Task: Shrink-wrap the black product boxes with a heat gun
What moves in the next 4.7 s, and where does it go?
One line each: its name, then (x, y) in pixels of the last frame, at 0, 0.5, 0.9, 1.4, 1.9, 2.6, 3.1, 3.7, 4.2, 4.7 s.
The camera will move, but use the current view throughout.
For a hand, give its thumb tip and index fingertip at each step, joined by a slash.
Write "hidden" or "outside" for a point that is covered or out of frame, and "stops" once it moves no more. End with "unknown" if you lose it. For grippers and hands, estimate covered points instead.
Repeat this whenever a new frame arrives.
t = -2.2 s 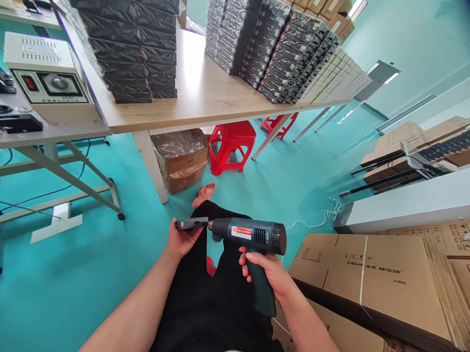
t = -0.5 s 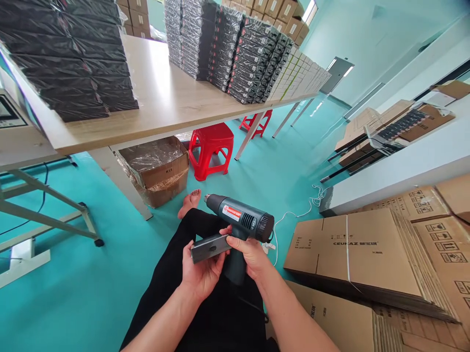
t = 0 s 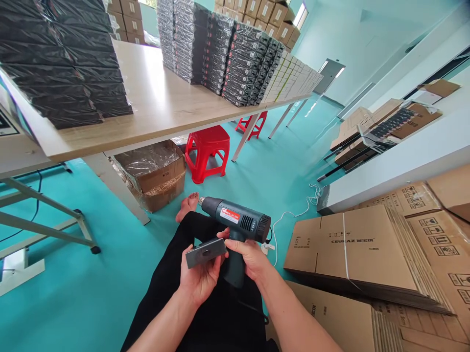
dark teal heat gun: (240, 219) (264, 226) (274, 240) (274, 239) (266, 262) (258, 235) (236, 231) (247, 229) (281, 244) (250, 251)
black product box in plastic film: (206, 252) (196, 233) (189, 232) (190, 234) (179, 240) (192, 243) (204, 247) (205, 246) (194, 246) (196, 244)
left hand: (199, 244)/(215, 240) (187, 240)/(192, 232) (181, 241)/(184, 234) (181, 240)/(184, 229) (171, 245)/(175, 237) unknown
right hand: (227, 242)/(226, 230) (254, 243)/(251, 236) (269, 262)/(260, 256) (270, 263)/(260, 256) (269, 291)/(258, 284) (241, 257)/(241, 244) (220, 255)/(221, 241) (229, 249)/(230, 237) (278, 263)/(269, 261) (246, 276)/(239, 271)

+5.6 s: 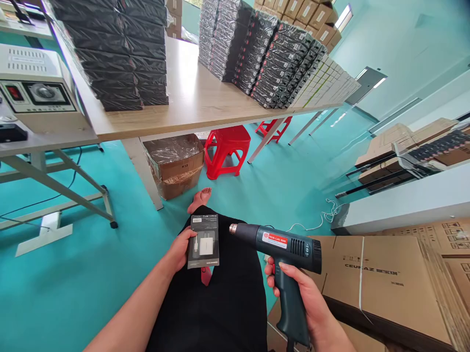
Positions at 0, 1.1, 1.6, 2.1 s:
dark teal heat gun: (283, 245) (253, 271) (274, 263) (224, 268)
black product box in plastic film: (203, 241) (199, 235) (177, 244) (177, 245)
left hand: (197, 234)/(199, 229) (192, 231)/(192, 230) (185, 229)/(199, 226) (170, 225)/(191, 226)
right hand: (281, 263)/(269, 261) (255, 301)/(246, 296) (279, 287)/(266, 283) (235, 296)/(227, 292)

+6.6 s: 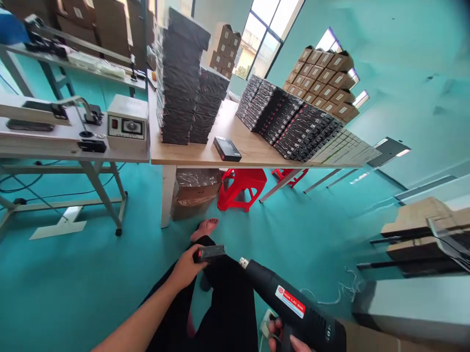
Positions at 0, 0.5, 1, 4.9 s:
dark teal heat gun: hidden hidden (277, 313) (252, 283)
black product box in plastic film: (211, 253) (214, 276) (213, 280) (191, 277)
left hand: (207, 262)/(209, 252) (207, 281)/(211, 271) (205, 284)/(212, 277) (191, 252)/(204, 261)

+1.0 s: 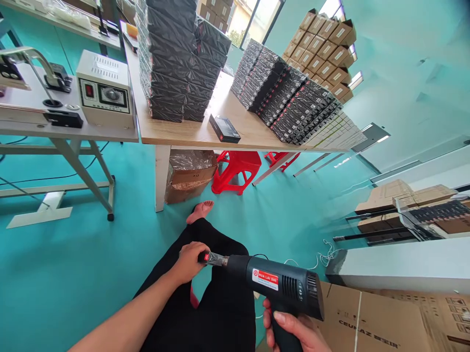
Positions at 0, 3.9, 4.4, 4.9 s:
dark teal heat gun: (275, 282) (252, 259) (240, 264) (253, 283)
black product box in plastic film: (213, 258) (191, 257) (190, 252) (190, 248)
left hand: (205, 262)/(211, 255) (189, 235)/(203, 242) (185, 235)/(195, 240) (183, 234)/(198, 239)
right hand: (275, 309)/(264, 305) (247, 280)/(242, 276) (239, 293)/(231, 286) (254, 309)/(242, 302)

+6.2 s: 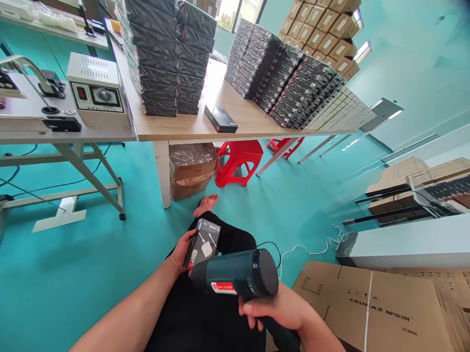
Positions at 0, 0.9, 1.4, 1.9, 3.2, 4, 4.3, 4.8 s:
dark teal heat gun: (236, 274) (263, 232) (256, 251) (256, 263) (239, 256) (251, 258) (257, 254) (262, 258)
black product box in plastic film: (203, 243) (204, 245) (203, 245) (201, 240) (184, 230) (196, 234) stops
left hand: (199, 230)/(209, 235) (201, 231)/(209, 238) (199, 230)/(207, 236) (196, 227)/(206, 231) (191, 225)/(198, 229) (188, 224)/(198, 228) (186, 225)/(197, 227) (190, 228)/(198, 226)
right hand: (244, 305)/(239, 304) (261, 249)/(254, 248) (259, 274)/(251, 270) (257, 289)/(249, 285) (241, 282)/(233, 276) (247, 278)/(239, 272) (252, 271)/(244, 266) (259, 276)/(250, 270)

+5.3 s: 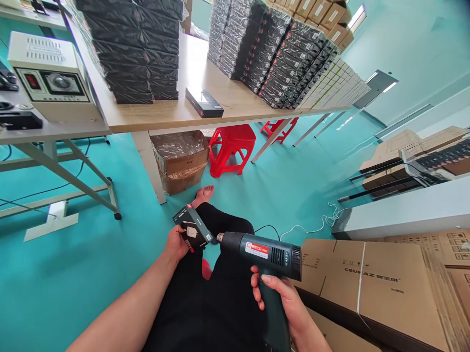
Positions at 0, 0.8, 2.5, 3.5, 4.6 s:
dark teal heat gun: (264, 254) (256, 269) (257, 239) (259, 262) (259, 233)
black product box in plastic film: (193, 228) (194, 231) (203, 239) (194, 231) (197, 240)
left hand: (186, 231)/(189, 224) (186, 230)/(191, 227) (196, 232)/(198, 230) (187, 223)/(193, 224) (196, 224)/(208, 227)
right hand: (264, 274)/(253, 268) (255, 293)/(246, 285) (256, 263)/(248, 259) (256, 295)/(247, 285) (258, 245)/(249, 242)

